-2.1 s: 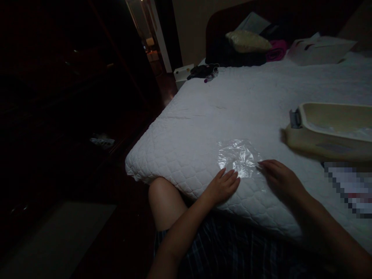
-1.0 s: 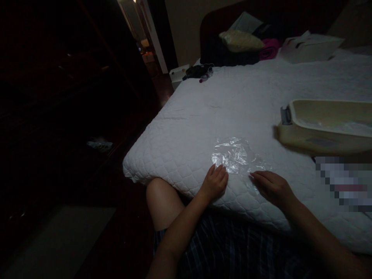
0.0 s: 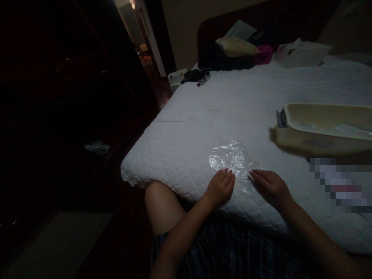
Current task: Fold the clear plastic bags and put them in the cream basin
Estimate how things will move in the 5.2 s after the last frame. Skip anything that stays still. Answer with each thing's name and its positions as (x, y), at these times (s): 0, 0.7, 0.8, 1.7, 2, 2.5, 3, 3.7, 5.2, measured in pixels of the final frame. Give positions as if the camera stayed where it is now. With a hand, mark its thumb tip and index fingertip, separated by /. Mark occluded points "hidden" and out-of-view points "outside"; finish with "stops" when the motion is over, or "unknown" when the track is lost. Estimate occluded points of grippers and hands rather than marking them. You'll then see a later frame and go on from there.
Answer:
left hand: (230, 185)/(233, 176) (233, 189)/(236, 180) (233, 190)/(236, 180) (233, 189)/(237, 182) (232, 188)/(237, 181) (233, 189)/(235, 179) (234, 189)/(237, 177) (239, 190)/(240, 177) (221, 178)/(223, 169)
right hand: (254, 180)/(249, 175) (251, 181)/(243, 177) (249, 179)/(243, 174) (239, 170)/(239, 168) (240, 168)/(239, 166) (240, 169)/(235, 166) (274, 170)/(272, 165) (268, 171)/(265, 169) (247, 173)/(244, 165)

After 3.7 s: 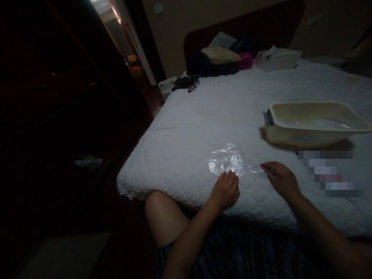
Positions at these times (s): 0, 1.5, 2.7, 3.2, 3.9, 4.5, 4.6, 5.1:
left hand: (238, 190)/(238, 177) (221, 180)/(221, 171) (206, 158)/(209, 156) (210, 155)/(211, 154) (208, 155)/(210, 154) (208, 157)/(210, 156) stops
right hand: (263, 168)/(260, 167) (244, 172)/(240, 165) (249, 155)/(247, 152) (241, 152)/(241, 152) stops

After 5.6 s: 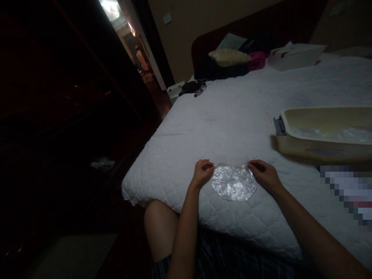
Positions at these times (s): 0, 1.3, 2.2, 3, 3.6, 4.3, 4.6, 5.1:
clear plastic bag: (234, 181) (232, 180) (232, 179) (224, 179) (232, 181) stops
left hand: (212, 168)/(213, 166) (208, 168)/(214, 168) (213, 178)/(214, 168) (221, 185)/(219, 173) (219, 183)/(218, 172) (212, 177)/(212, 171) stops
right hand: (248, 165)/(248, 164) (250, 166)/(247, 163) (259, 164)/(256, 160) (223, 185)/(218, 171) (250, 182)/(246, 169) (254, 168)/(254, 169) (246, 170)/(248, 170) (242, 174)/(246, 174)

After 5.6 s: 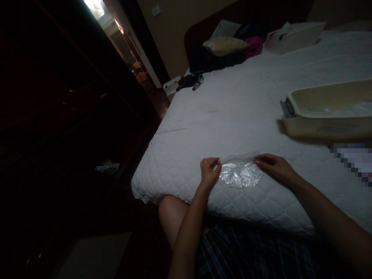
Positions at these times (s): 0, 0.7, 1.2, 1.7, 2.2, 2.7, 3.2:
left hand: (220, 165)/(220, 160) (218, 166)/(222, 165) (217, 167)/(222, 166) (218, 166)/(222, 165) (224, 180)/(228, 171) (226, 183)/(228, 173) (228, 181)/(227, 174)
right hand: (254, 162)/(255, 160) (256, 163)/(256, 163) (256, 159)/(249, 152) (228, 187)/(223, 168) (228, 187)/(224, 167) (226, 185)/(223, 168) (254, 180)/(249, 163)

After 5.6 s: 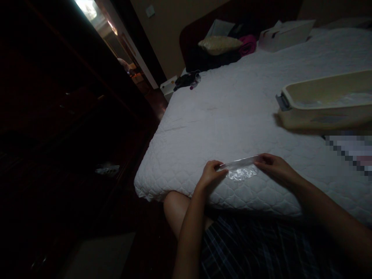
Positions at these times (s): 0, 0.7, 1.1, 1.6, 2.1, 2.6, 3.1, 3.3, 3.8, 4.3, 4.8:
left hand: (227, 171)/(225, 167) (224, 170)/(223, 164) (221, 168)/(223, 167) (227, 170)/(226, 173) (227, 172)/(227, 173) (229, 185)/(231, 173) (231, 187)/(231, 173) (231, 188)/(231, 174) (231, 188)/(232, 175) (230, 187)/(230, 174) (235, 186)/(233, 171)
right hand: (253, 163)/(255, 161) (253, 163)/(254, 162) (255, 166)/(255, 163) (268, 166)/(258, 159) (233, 185)/(229, 167) (236, 184)/(231, 168) (230, 187)/(226, 168) (236, 186)/(231, 168) (242, 187)/(235, 168) (271, 174)/(266, 157) (236, 177)/(230, 162)

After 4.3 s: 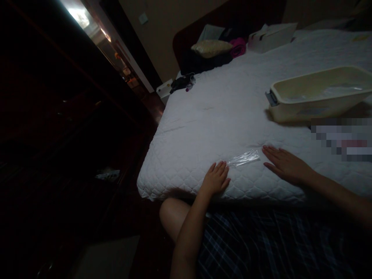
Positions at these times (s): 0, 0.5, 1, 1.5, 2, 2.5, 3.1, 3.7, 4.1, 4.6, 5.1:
clear plastic bag: (244, 159) (240, 155) (234, 160) (235, 160) (241, 155) (235, 155) (239, 165) (237, 167) (236, 166) (236, 166) (235, 162)
left hand: (229, 180)/(228, 168) (233, 178)/(231, 164) (233, 178)/(231, 166) (233, 178)/(231, 166) (233, 178)/(230, 166) (232, 179)/(232, 169) (233, 172)/(237, 168) (233, 172)/(236, 167) (233, 171)/(233, 166) stops
right hand: (265, 165)/(260, 150) (234, 169)/(227, 156) (237, 172)/(230, 158) (244, 166)/(239, 153) (257, 159)/(254, 148) (243, 168)/(236, 164) (247, 169)/(240, 169) (245, 170)/(235, 164) stops

